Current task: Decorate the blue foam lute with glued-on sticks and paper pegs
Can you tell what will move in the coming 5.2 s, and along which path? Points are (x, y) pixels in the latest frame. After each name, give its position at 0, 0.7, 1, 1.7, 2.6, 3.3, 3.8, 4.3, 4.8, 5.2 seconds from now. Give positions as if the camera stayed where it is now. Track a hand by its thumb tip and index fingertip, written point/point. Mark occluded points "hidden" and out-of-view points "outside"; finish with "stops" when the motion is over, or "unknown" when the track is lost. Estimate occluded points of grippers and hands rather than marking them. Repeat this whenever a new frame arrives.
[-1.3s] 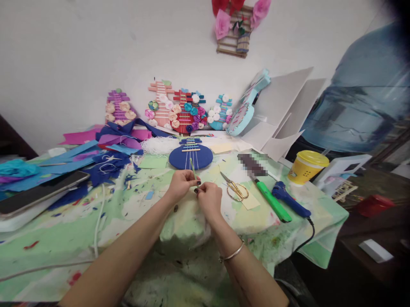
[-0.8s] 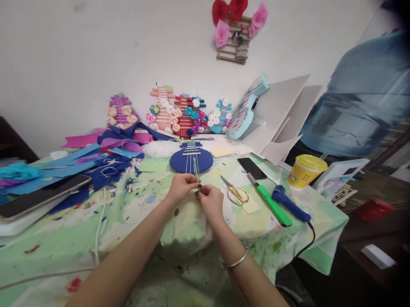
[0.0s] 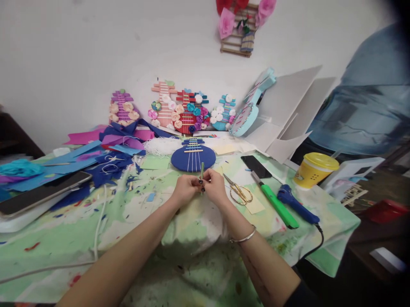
right hand: (205, 182)/(205, 182) (202, 171)/(199, 167) (200, 170)/(199, 169) (201, 167)/(199, 165) (200, 173)/(202, 172) (198, 174)/(199, 172) (200, 177)/(202, 176) (198, 177)/(200, 174) (198, 180)/(203, 179) (197, 179)/(202, 179)

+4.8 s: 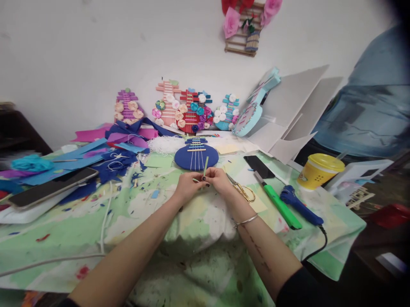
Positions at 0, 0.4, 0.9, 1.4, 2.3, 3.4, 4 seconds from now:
light green paper strip: (205, 170) (205, 170) (209, 169) (209, 167) (209, 167) (194, 165) (188, 162)
left hand: (207, 183)/(206, 183) (207, 181)/(205, 184) (208, 182)/(207, 183) (207, 181)/(204, 185) (207, 177)/(207, 182) (198, 170)/(197, 168) (192, 165)/(191, 161)
right hand: (201, 179)/(206, 178) (201, 178)/(205, 178) (207, 170)/(208, 167) (201, 175)/(203, 173) (200, 176)/(203, 175) (200, 180)/(199, 179) (241, 193)/(244, 197)

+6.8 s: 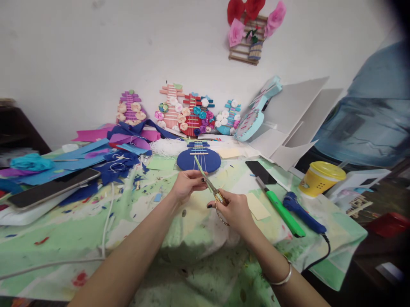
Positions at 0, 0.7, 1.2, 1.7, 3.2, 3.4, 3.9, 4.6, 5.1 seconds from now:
light green paper strip: (202, 171) (204, 173) (204, 174) (205, 175) (208, 180) (208, 180) (205, 177) (213, 182) (201, 177)
gold-handled scissors: (215, 193) (214, 191) (215, 192) (214, 191) (215, 192) (215, 192) (225, 186) (238, 177) (227, 185)
right hand: (209, 201)/(221, 207) (211, 197)/(217, 203) (211, 197)/(217, 203) (209, 196)/(216, 201) (216, 200)/(216, 185) (217, 200)/(215, 186) (223, 191)/(222, 192) (226, 181)/(232, 179) (217, 187)/(220, 185)

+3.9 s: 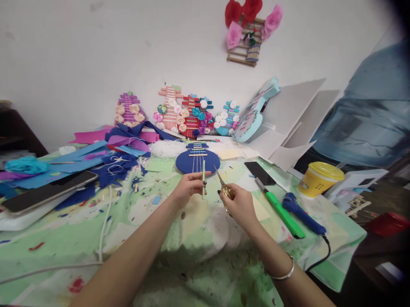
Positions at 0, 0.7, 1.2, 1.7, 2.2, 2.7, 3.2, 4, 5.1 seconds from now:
light green paper strip: (204, 179) (212, 184) (200, 178) (193, 174) (193, 174) (193, 174) (194, 175) (195, 176) (197, 178)
gold-handled scissors: (224, 188) (237, 178) (226, 187) (216, 192) stops
left hand: (207, 184)/(212, 173) (207, 184)/(210, 180) (204, 177)/(202, 177) (195, 169)/(192, 169) (196, 170)/(192, 170) (196, 170)/(192, 170) (198, 171)/(193, 171) (199, 172)/(196, 174) (201, 174)/(198, 176)
right hand: (222, 192)/(222, 194) (226, 182)/(231, 180) (216, 189)/(219, 186) (212, 197)/(219, 195) (211, 199)/(219, 197) (210, 201)/(218, 196) (211, 199)/(219, 194) (209, 200)/(218, 195) (208, 201)/(219, 197)

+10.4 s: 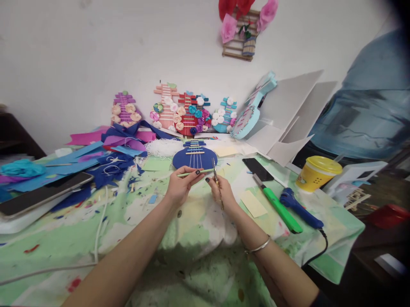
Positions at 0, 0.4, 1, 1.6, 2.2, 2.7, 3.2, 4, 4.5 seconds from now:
light green paper strip: (195, 172) (196, 173) (197, 173) (197, 178) (191, 176) (186, 163) (185, 171) (192, 166) (192, 170)
gold-handled scissors: (217, 181) (217, 181) (219, 181) (227, 179) (230, 169) (222, 161) (217, 187) (231, 167) (218, 176)
dark blue foam lute: (195, 157) (195, 157) (195, 157) (195, 157) (195, 157) (195, 157) (197, 172) stops
left hand: (199, 171)/(196, 172) (199, 172)/(196, 172) (199, 171)/(195, 172) (203, 174)/(199, 179) (192, 173)/(189, 175) (188, 159)/(185, 163) (187, 166)/(188, 163) (195, 173)/(195, 157) (195, 179)/(193, 159)
right hand: (207, 178)/(210, 185) (207, 180)/(210, 186) (208, 178)/(213, 186) (214, 177)/(217, 185) (219, 163)/(220, 170) (211, 157)/(214, 159) (203, 183)/(204, 193) (219, 165)/(220, 170) (208, 174)/(208, 173)

